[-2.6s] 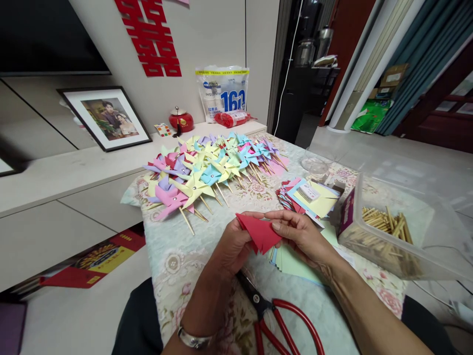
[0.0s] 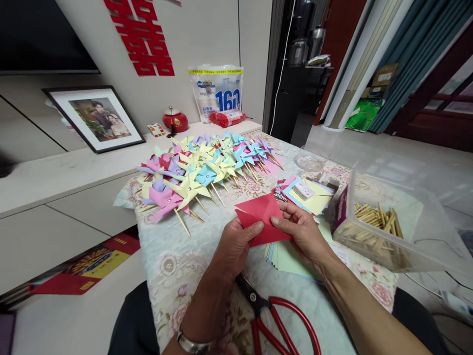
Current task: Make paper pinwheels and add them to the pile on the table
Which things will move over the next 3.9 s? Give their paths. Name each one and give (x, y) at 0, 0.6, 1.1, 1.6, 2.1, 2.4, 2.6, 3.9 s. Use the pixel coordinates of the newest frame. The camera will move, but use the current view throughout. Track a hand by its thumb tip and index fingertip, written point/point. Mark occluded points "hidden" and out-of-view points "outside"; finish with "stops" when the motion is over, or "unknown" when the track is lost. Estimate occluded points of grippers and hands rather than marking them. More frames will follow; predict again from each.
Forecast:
red pinwheel paper: (262, 219) (273, 208) (254, 216) (248, 216) (251, 216) (252, 216) (253, 215) (258, 218)
left hand: (268, 223)/(267, 210) (268, 221)/(263, 225) (256, 212)/(257, 207) (254, 214)/(248, 207) (259, 217)/(253, 211) (262, 219)/(256, 214) (263, 221)/(259, 217) (267, 222)/(265, 222)
right hand: (270, 219)/(268, 206) (281, 212)/(277, 204) (261, 234)/(253, 221) (271, 235)/(251, 221) (265, 232)/(255, 233) (264, 231)/(260, 236) (265, 227)/(264, 235) (268, 226)/(271, 235)

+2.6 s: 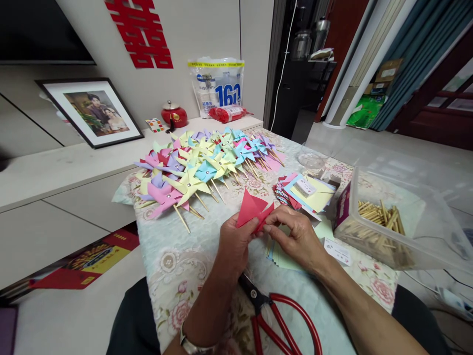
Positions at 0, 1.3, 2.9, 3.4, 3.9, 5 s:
red pinwheel paper: (254, 212) (259, 215) (269, 233) (269, 236) (273, 222) (254, 215)
left hand: (265, 218)/(260, 214) (268, 219)/(267, 219) (273, 236)/(274, 239) (274, 240)/(273, 244) (265, 218)/(271, 221) (260, 215)/(258, 212)

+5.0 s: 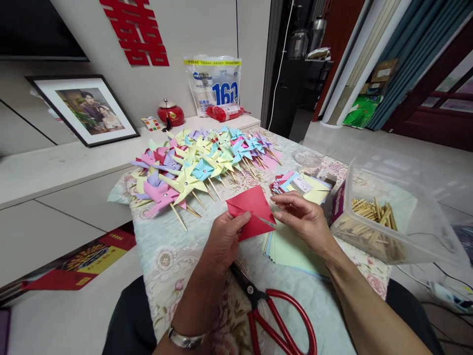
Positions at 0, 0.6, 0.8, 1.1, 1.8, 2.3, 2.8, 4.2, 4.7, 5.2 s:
red pinwheel paper: (251, 212) (252, 215) (253, 215) (255, 216) (256, 218) (255, 217) (256, 220) (256, 219) (264, 229) (266, 234)
left hand: (256, 212)/(254, 209) (261, 218)/(258, 218) (262, 219)/(259, 218) (264, 221)/(261, 219) (266, 222)/(261, 220) (265, 222)/(262, 221) (265, 223)/(263, 220) (267, 223)/(264, 220) (268, 232)/(270, 227) (269, 237)/(270, 234)
right hand: (273, 214)/(271, 199) (265, 227)/(262, 230) (264, 226)/(267, 233) (266, 226)/(270, 234) (272, 227)/(272, 234) (269, 225)/(270, 233) (270, 224)/(272, 232) (271, 224)/(272, 231) (283, 207)/(280, 195) (269, 237)/(259, 207)

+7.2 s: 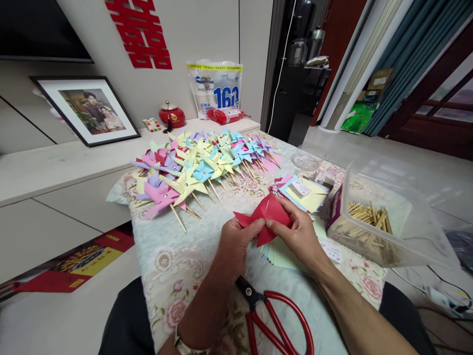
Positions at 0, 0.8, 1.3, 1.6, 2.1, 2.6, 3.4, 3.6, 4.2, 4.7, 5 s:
red pinwheel paper: (266, 218) (254, 218) (257, 220) (258, 222) (259, 223) (259, 223) (259, 224) stops
left hand: (268, 219)/(266, 219) (259, 215)/(258, 213) (262, 221)/(260, 220) (264, 223)/(262, 223) (266, 224)/(264, 225) (266, 224)/(263, 224) (267, 224)/(262, 228) (268, 224)/(264, 227) (269, 226)/(265, 229) stops
right hand: (267, 219)/(267, 196) (271, 226)/(263, 220) (265, 228)/(270, 235) (266, 230)/(271, 235) (269, 230)/(273, 234) (268, 230)/(272, 235) (266, 228)/(272, 234) (267, 228)/(273, 234) stops

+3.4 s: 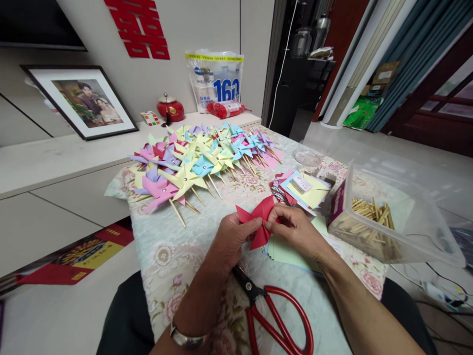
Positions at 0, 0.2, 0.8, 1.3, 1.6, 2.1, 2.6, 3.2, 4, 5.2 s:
red pinwheel paper: (259, 220) (261, 220) (261, 221) (261, 221) (262, 221) (262, 221) (259, 220) (265, 240) (263, 243) (268, 216)
left hand: (268, 219)/(262, 223) (269, 220)/(265, 222) (270, 222)/(266, 225) (269, 221)/(268, 225) (269, 222)/(269, 225) (269, 222)/(269, 225) (267, 220)/(262, 226) (267, 238)/(263, 242) unknown
right hand: (267, 223)/(272, 230) (268, 224)/(274, 230) (268, 224)/(276, 231) (269, 223)/(277, 231) (269, 223)/(276, 230) (268, 223)/(276, 230) (266, 220)/(271, 228) (271, 228)/(263, 196) (275, 242)/(256, 207) (273, 217)/(274, 184)

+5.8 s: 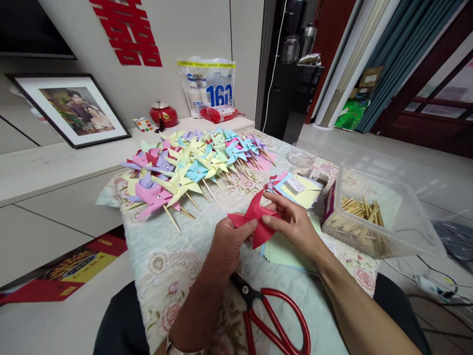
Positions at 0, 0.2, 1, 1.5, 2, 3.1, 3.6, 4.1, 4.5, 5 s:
red pinwheel paper: (256, 220) (260, 226) (265, 233) (266, 234) (264, 233) (248, 224) (251, 227) (252, 230) stops
left hand: (261, 221)/(256, 227) (263, 225)/(255, 231) (270, 234)/(265, 239) (272, 234)/(265, 239) (268, 231)/(258, 238) (254, 223)/(252, 226) (255, 227)/(251, 235) (258, 229)/(253, 236) stops
right hand: (263, 217)/(261, 195) (263, 214)/(262, 196) (261, 222)/(262, 195) (261, 222)/(262, 197) (263, 217)/(260, 198) (264, 230)/(260, 231) (259, 232)/(266, 238) (264, 232)/(265, 237) stops

